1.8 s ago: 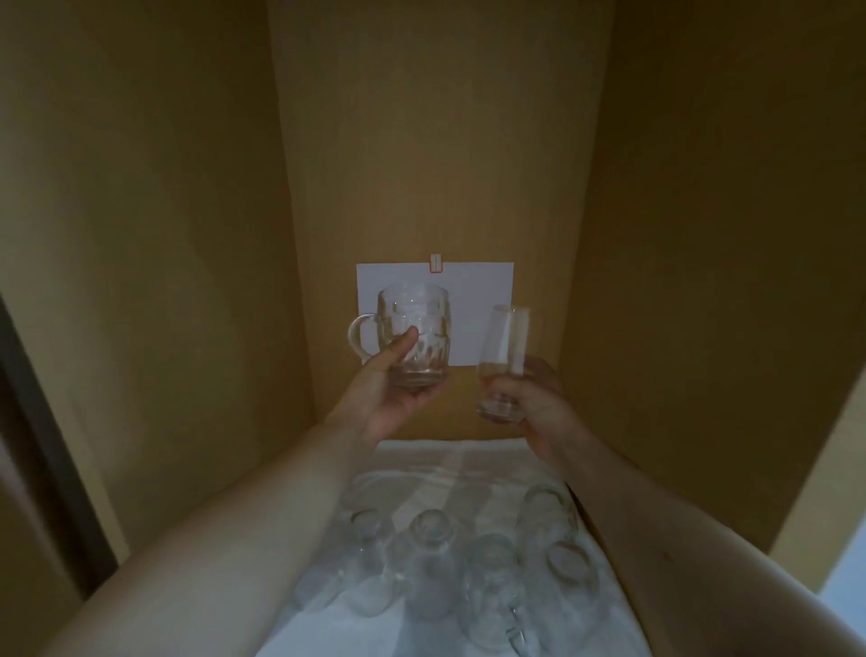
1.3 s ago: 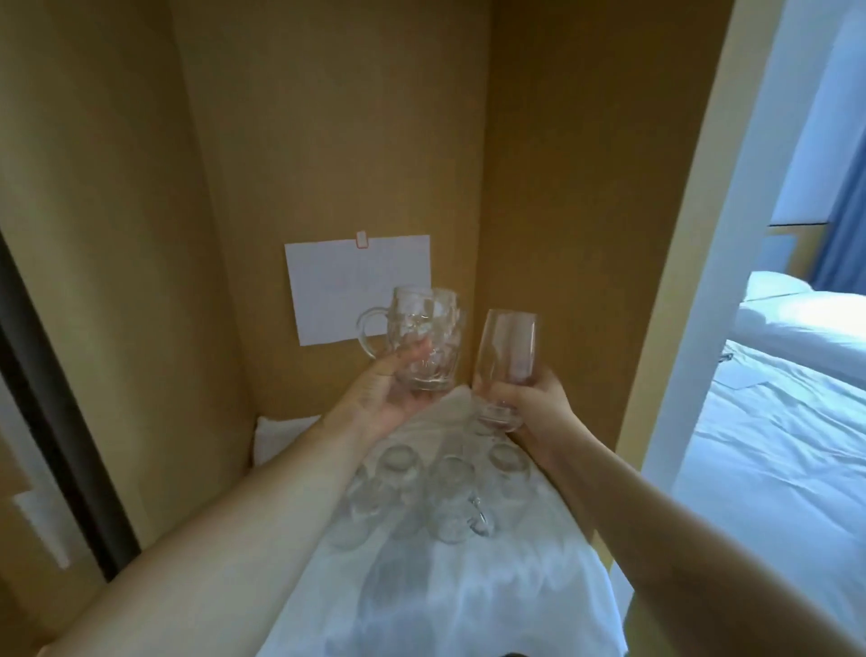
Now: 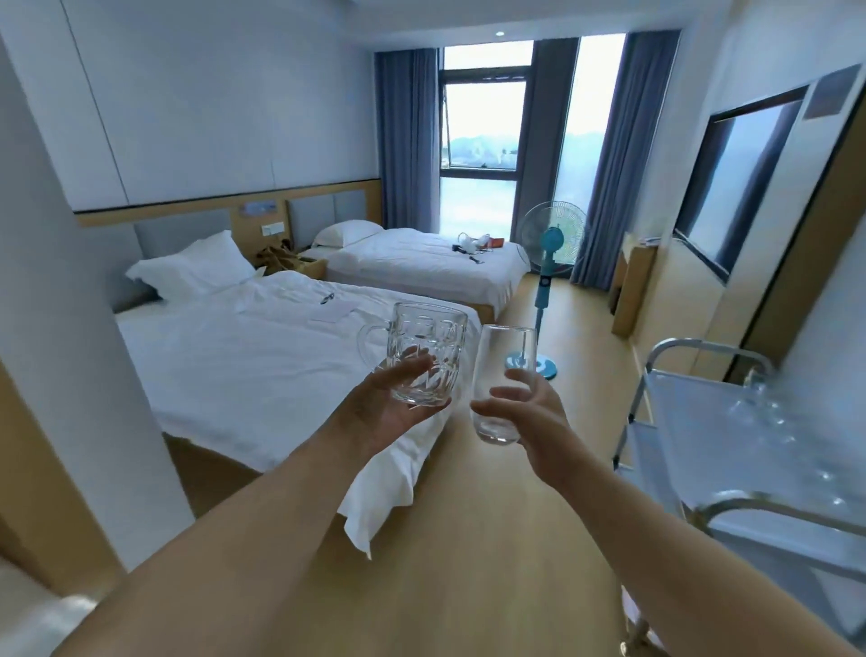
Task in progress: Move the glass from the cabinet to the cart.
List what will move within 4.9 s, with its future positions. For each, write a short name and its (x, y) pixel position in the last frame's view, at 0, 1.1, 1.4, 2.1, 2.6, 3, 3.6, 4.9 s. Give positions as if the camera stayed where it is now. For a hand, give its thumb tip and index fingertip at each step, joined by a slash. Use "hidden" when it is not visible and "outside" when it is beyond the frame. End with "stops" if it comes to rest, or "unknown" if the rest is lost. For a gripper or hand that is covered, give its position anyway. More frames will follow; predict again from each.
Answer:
dimpled glass mug with handle: (425, 354) (566, 308) (581, 312) (644, 315) (664, 323) (675, 328) (698, 349) (716, 377)
tall clear drinking glass: (502, 383) (608, 336) (619, 338) (678, 337) (691, 356) (692, 355) (714, 378) (730, 402)
left hand: (437, 365)/(445, 352) (569, 310)/(578, 313) (583, 310)/(595, 320) (647, 308)/(651, 322) (668, 318)/(672, 333) (679, 322)/(682, 339) (701, 343)/(700, 359) (710, 377)/(713, 371)
right hand: (470, 410)/(500, 374) (578, 335)/(612, 337) (594, 333)/(626, 341) (658, 328)/(683, 342) (669, 346)/(697, 363) (675, 340)/(700, 364) (701, 363)/(721, 387) (704, 391)/(733, 407)

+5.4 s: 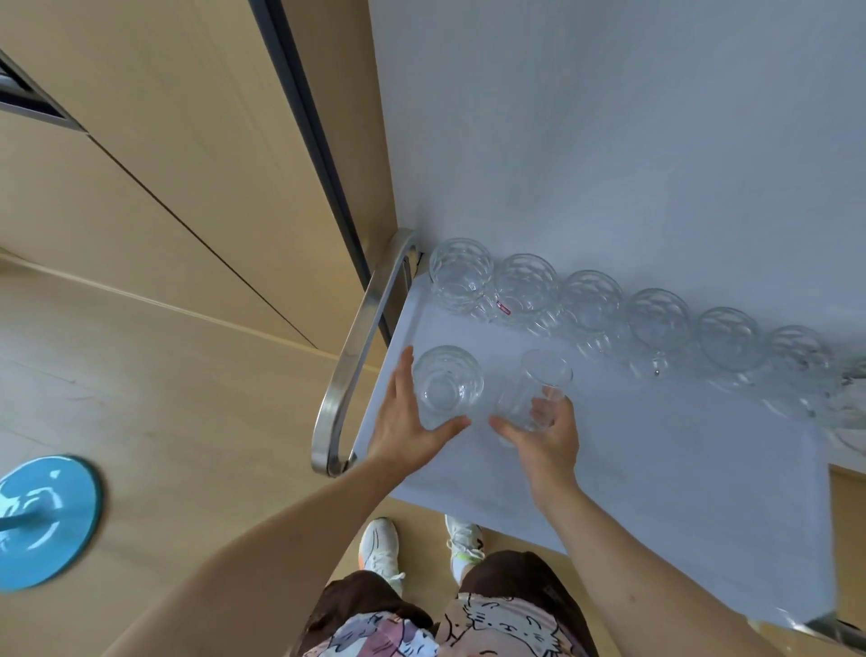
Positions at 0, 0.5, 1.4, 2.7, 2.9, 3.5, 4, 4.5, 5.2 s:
dimpled glass mug with handle: (447, 382) (441, 331) (444, 321) (437, 317) stops
tall clear drinking glass: (533, 393) (539, 394) (543, 389) (558, 503) (589, 578) outside (519, 647) (540, 550) (582, 488)
left hand: (471, 417)/(411, 343) (472, 353)/(411, 307) (485, 319)/(420, 309) (460, 452)/(442, 380) (476, 514)/(458, 437) outside/(450, 625) (471, 608)/(453, 556) (497, 510)/(488, 474) (538, 450)/(532, 420)
right hand: (489, 416)/(539, 386) (493, 416)/(543, 392) (499, 410)/(547, 387) (494, 511)/(576, 465) (517, 582)/(600, 528) outside (480, 651)/(527, 612) (509, 539)/(552, 521) (553, 478)/(598, 456)

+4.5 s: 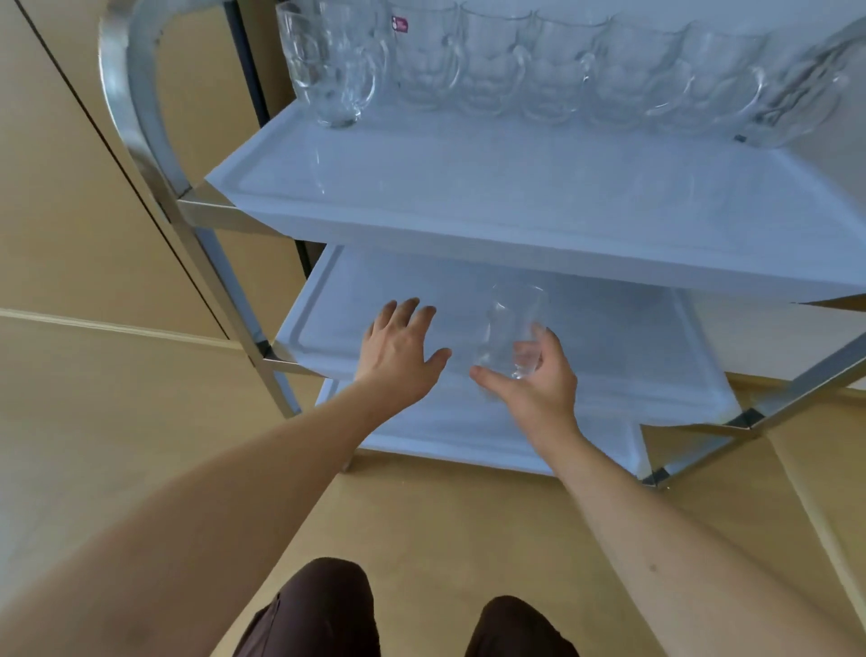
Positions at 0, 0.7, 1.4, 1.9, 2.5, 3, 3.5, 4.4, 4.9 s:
tall clear drinking glass: (509, 335) (554, 301) (576, 259) (571, 232) (565, 230) (566, 229) hidden hidden hidden
left hand: (447, 345)/(428, 303) (496, 316)/(481, 285) (518, 300)/(508, 295) (516, 297)/(507, 299) (516, 297)/(507, 298) (519, 300)/(510, 297) (549, 344)/(542, 328) unknown
right hand: (468, 367)/(522, 324) (517, 316)/(566, 285) (545, 269)/(592, 242) (545, 240)/(591, 218) (539, 241)/(582, 217) (549, 288)/(577, 265) (587, 350)/(606, 334) unknown

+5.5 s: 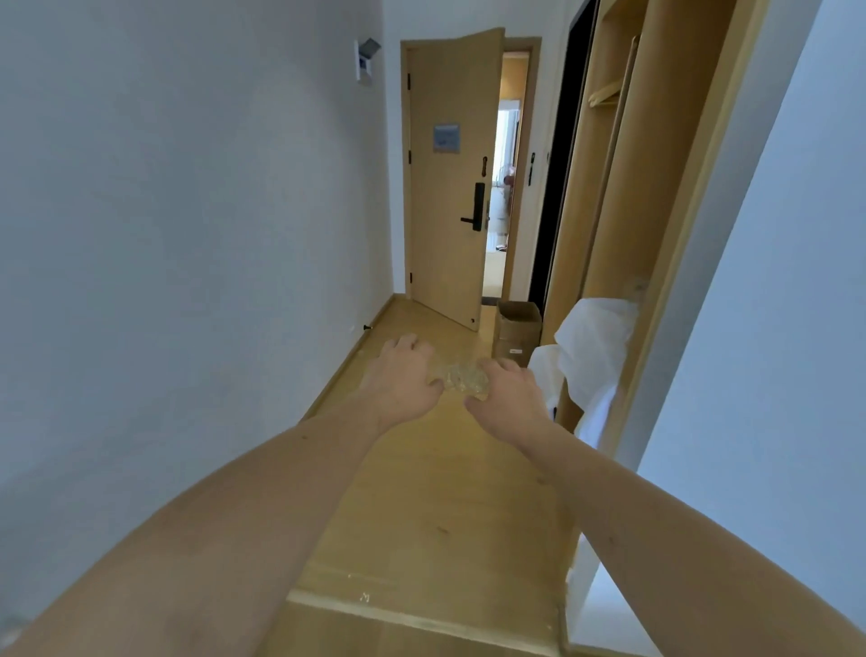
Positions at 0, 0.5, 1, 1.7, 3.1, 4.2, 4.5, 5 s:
dimpled glass mug with handle: hidden hidden hidden (704, 349) (704, 349) (715, 282) (699, 258) (690, 264)
left hand: (439, 380)/(428, 353) (459, 326)/(458, 301) (468, 285)/(472, 270) (549, 269)/(556, 256) (647, 291)/(674, 283) (671, 279)/(692, 273) (653, 268)/(672, 264) (625, 293)/(654, 288)
right hand: (467, 396)/(477, 364) (478, 340)/(489, 324) (485, 303)/(503, 291) (558, 284)/(574, 276) (668, 305)/(698, 311) (709, 279)/(731, 280) (703, 254)/(711, 258) (702, 259)/(696, 264)

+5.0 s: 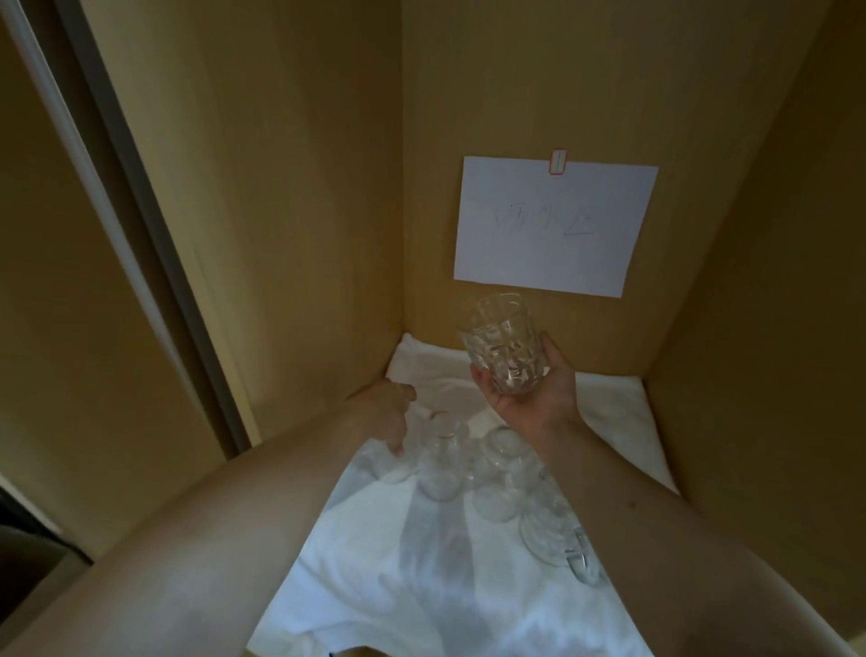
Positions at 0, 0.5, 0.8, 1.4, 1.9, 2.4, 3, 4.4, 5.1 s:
dimpled glass mug with handle: (505, 344) (514, 324) (540, 306) (594, 311) (623, 397) outside hidden hidden hidden
tall clear drinking glass: (394, 447) (386, 365) (438, 311) (471, 282) (484, 325) (699, 594) hidden hidden hidden
left hand: (403, 454)/(411, 396) (401, 394)/(400, 362) (452, 308)/(408, 297) (484, 285)/(482, 291) (518, 345)/(524, 339) (772, 643)/(784, 613) unknown
right hand: (534, 330)/(495, 334) (534, 308)/(502, 308) (544, 308)/(532, 300) (596, 307)/(574, 307) (619, 380)/(599, 367) outside unknown

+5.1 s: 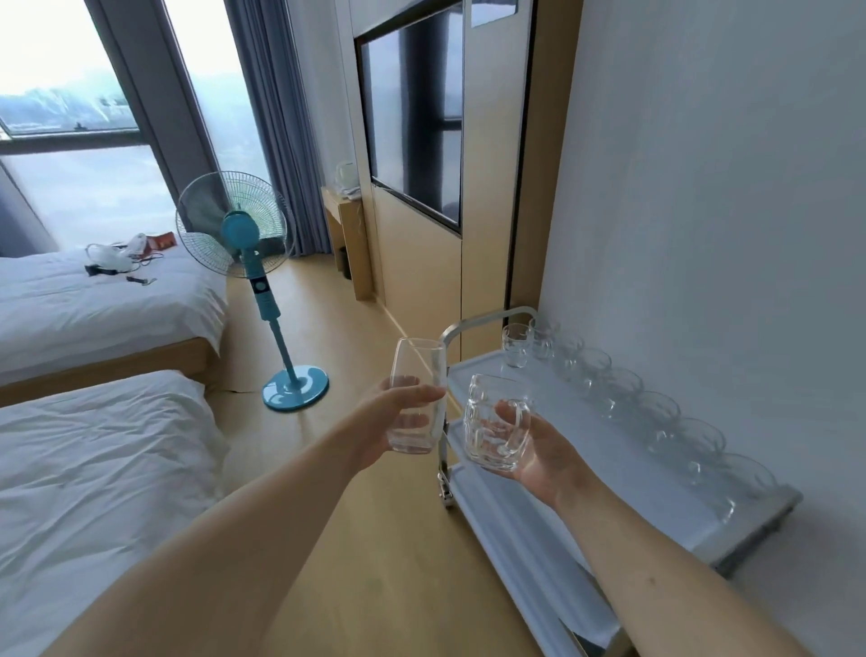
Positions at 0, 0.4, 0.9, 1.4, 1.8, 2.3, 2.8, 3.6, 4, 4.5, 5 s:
dimpled glass mug with handle: (497, 423) (504, 373) (502, 345) (501, 352) (526, 354) (532, 359) (539, 384) (541, 362) (540, 354) (537, 351) (535, 347)
tall clear drinking glass: (415, 396) (443, 355) (455, 318) (469, 324) (487, 333) (499, 341) (500, 351) (498, 341) (498, 338) (501, 340) (500, 331)
left hand: (443, 399)/(425, 386) (466, 356)/(455, 355) (468, 311)/(466, 319) (480, 318)/(477, 322) (499, 332)/(493, 328) (509, 346)/(506, 335) (509, 356)/(505, 344) (508, 346)/(503, 333) (509, 344)/(504, 330) (511, 344)/(508, 332) (508, 337)/(509, 323)
right hand: (488, 417)/(477, 408) (496, 362)/(493, 366) (498, 334)/(504, 340) (493, 336)/(519, 347) (505, 355)/(538, 356) (515, 371)/(540, 353) (528, 399)/(557, 382) (526, 371)/(559, 351) (526, 364)/(554, 342) (523, 362)/(548, 339) (524, 357)/(552, 337)

